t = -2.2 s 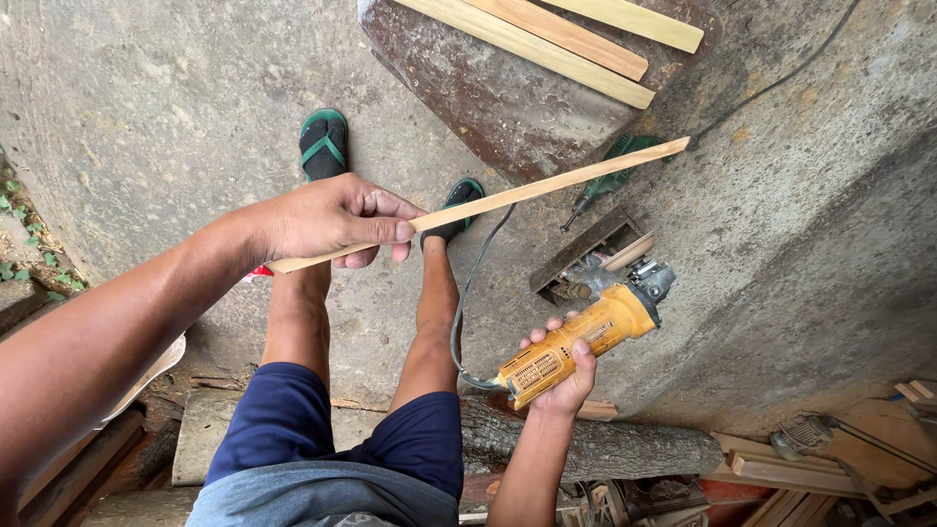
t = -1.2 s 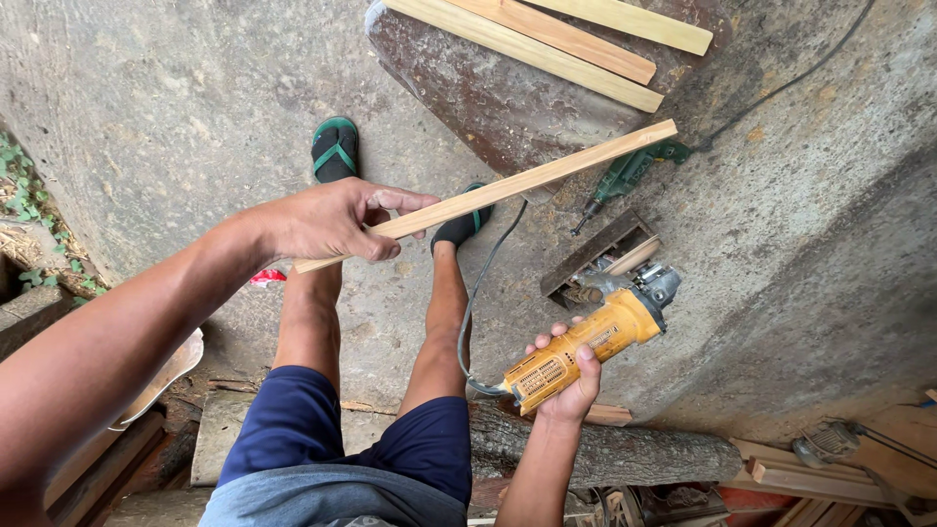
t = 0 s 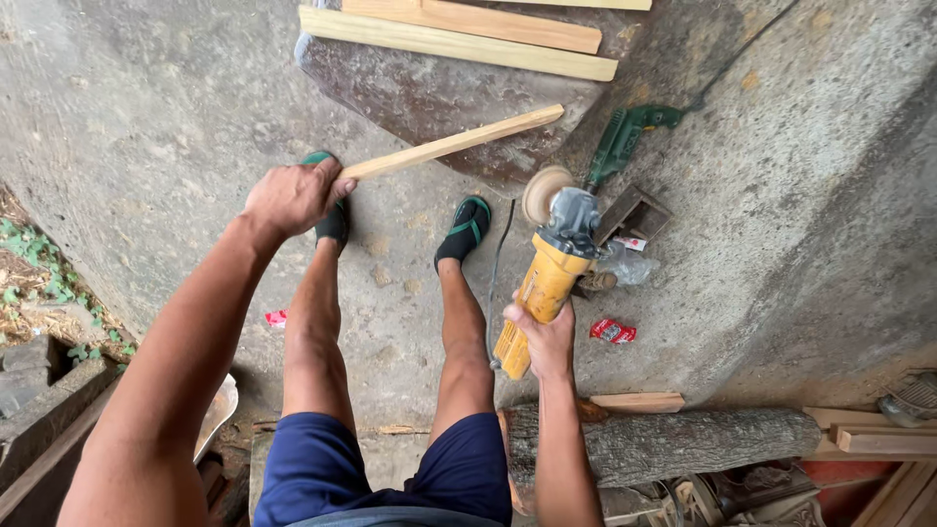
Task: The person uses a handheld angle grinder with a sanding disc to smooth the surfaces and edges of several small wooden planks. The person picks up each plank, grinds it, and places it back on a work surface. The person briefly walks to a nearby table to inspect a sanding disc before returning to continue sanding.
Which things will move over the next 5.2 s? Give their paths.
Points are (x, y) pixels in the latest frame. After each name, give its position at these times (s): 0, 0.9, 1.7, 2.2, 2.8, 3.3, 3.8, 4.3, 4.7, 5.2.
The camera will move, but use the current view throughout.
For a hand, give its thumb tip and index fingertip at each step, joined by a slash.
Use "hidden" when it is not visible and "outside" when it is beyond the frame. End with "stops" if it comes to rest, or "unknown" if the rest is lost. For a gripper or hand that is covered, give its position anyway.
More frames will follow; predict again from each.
thin light wooden strip: (432, 149) (433, 152) (416, 162) (421, 167) (420, 173) (419, 173) (421, 178) (424, 170) (432, 137) (432, 132)
yellow angle grinder with sanding disc: (550, 275) (530, 272) (532, 272) (533, 268) (537, 271) (537, 269) (539, 269) (534, 270) (524, 263) (452, 228)
left hand: (354, 178)/(333, 173) (331, 175)/(333, 155) (329, 209)/(323, 186) (351, 204)/(334, 196) (357, 211)/(343, 202) (358, 207)/(345, 201) (364, 205)/(357, 208) (358, 195)/(367, 187) (344, 160)/(342, 146) (344, 154)/(315, 159)
right hand: (511, 304)/(528, 281) (493, 300)/(516, 273) (499, 301)/(521, 273) (500, 297)/(522, 269) (504, 296)/(526, 268) (504, 295)/(527, 268) (506, 295)/(527, 269) (505, 296)/(527, 268) (488, 292)/(511, 264) (427, 264)/(459, 233)

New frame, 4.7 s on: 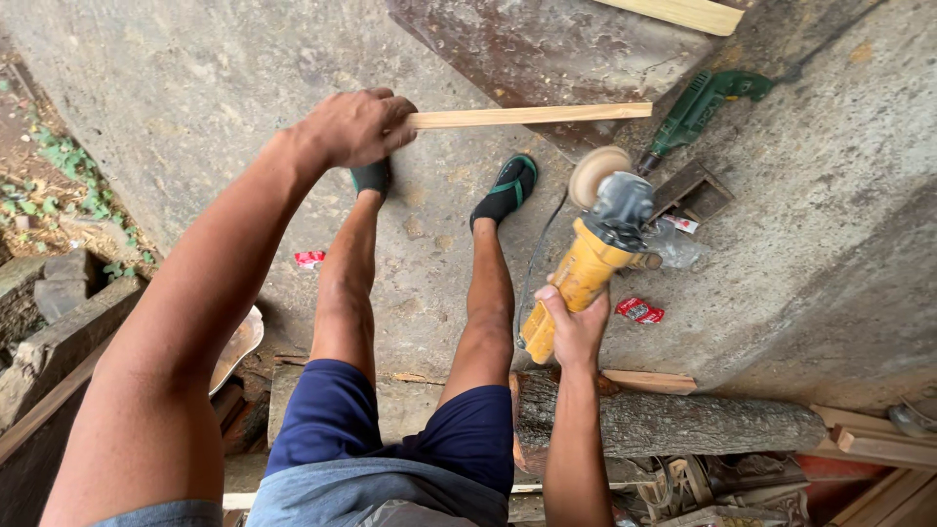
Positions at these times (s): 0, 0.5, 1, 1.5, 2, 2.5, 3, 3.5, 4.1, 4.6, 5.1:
thin light wooden strip: (509, 116) (509, 110) (504, 110) (501, 111) (494, 109) (484, 106) (475, 105) (475, 104) (487, 106) stops
yellow angle grinder with sanding disc: (589, 263) (517, 217) (495, 218) (486, 211) (553, 205) (588, 198) (606, 195) (612, 191) (588, 196) (469, 200) (503, 203)
left hand: (414, 131)/(412, 114) (415, 124)/(382, 125) (409, 127)/(379, 117) (407, 130)/(373, 125) (403, 129)/(373, 118) (388, 128)/(355, 120) (377, 124)/(345, 117) (376, 124)/(343, 117) (393, 123)/(367, 115) (403, 127)/(370, 122) (399, 129)/(369, 124)
right hand: (546, 289)/(574, 262) (486, 251)/(523, 223) (471, 250)/(510, 222) (468, 244)/(504, 216) (520, 234)/(554, 214) (549, 222)/(585, 205) (566, 219)/(599, 204) (571, 215)/(604, 199) (547, 222)/(582, 205) (450, 236)/(488, 204) (472, 234)/(507, 212)

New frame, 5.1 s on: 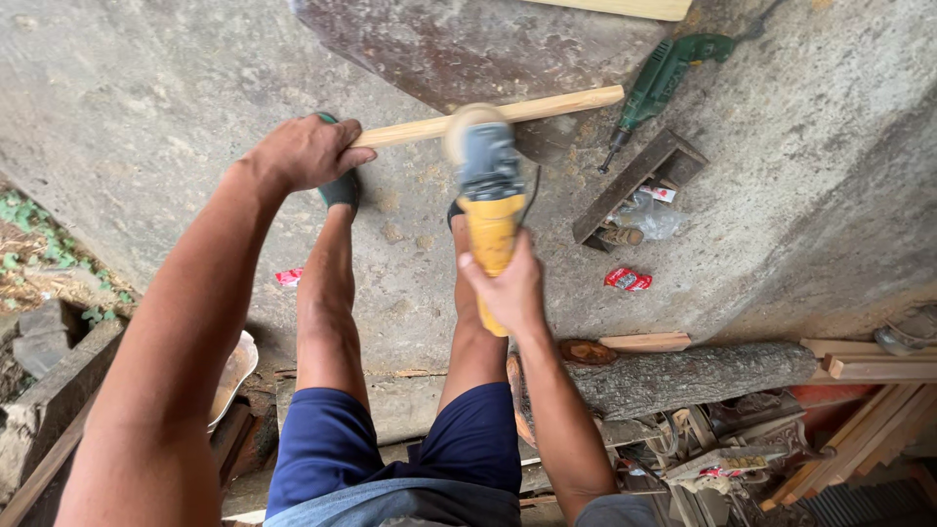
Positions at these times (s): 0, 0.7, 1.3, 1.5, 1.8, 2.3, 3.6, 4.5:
thin light wooden strip: (468, 123) (457, 119) (446, 120) (444, 115) (440, 114) (447, 109) (460, 117) (461, 119)
yellow angle grinder with sanding disc: (492, 221) (509, 215) (552, 204) (584, 198) (557, 202) (625, 209) (553, 212) (606, 201)
left hand: (374, 155)/(341, 151) (366, 152)/(331, 144) (356, 156)/(325, 145) (348, 152)/(313, 147) (346, 151)/(312, 147) (349, 148)/(317, 135) (361, 157)/(324, 151) (366, 157)/(326, 154)
right hand: (464, 258)/(497, 229) (494, 250)/(527, 220) (530, 240)/(562, 212) (553, 231)/(583, 209) (532, 239)/(564, 213) (578, 246)/(613, 221) (527, 251)/(553, 220) (568, 232)/(596, 207)

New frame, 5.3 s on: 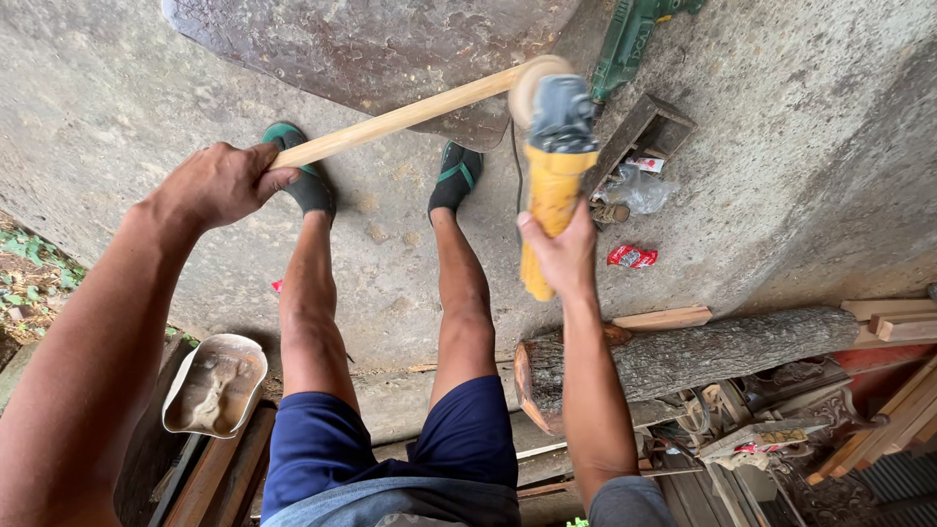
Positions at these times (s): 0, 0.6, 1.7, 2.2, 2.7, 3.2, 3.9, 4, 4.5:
thin light wooden strip: (403, 117) (403, 120) (395, 121) (389, 125) (417, 130) stops
yellow angle grinder with sanding disc: (555, 179) (425, 234) (416, 232) (603, 169) (495, 236) (413, 251) (459, 239) (421, 250) (519, 203)
left hand: (298, 178)/(266, 184) (312, 177)/(276, 171) (291, 177)/(284, 161) (289, 182)/(285, 151) (300, 193)/(294, 167) (305, 193)/(295, 175) stops
right hand: (522, 218)/(549, 190) (423, 280)/(446, 232) (419, 277)/(444, 220) (563, 209)/(590, 183) (472, 279)/(498, 240) (398, 296)/(423, 250) (439, 282)/(465, 242) (412, 296)/(439, 245) (485, 246)/(508, 219)

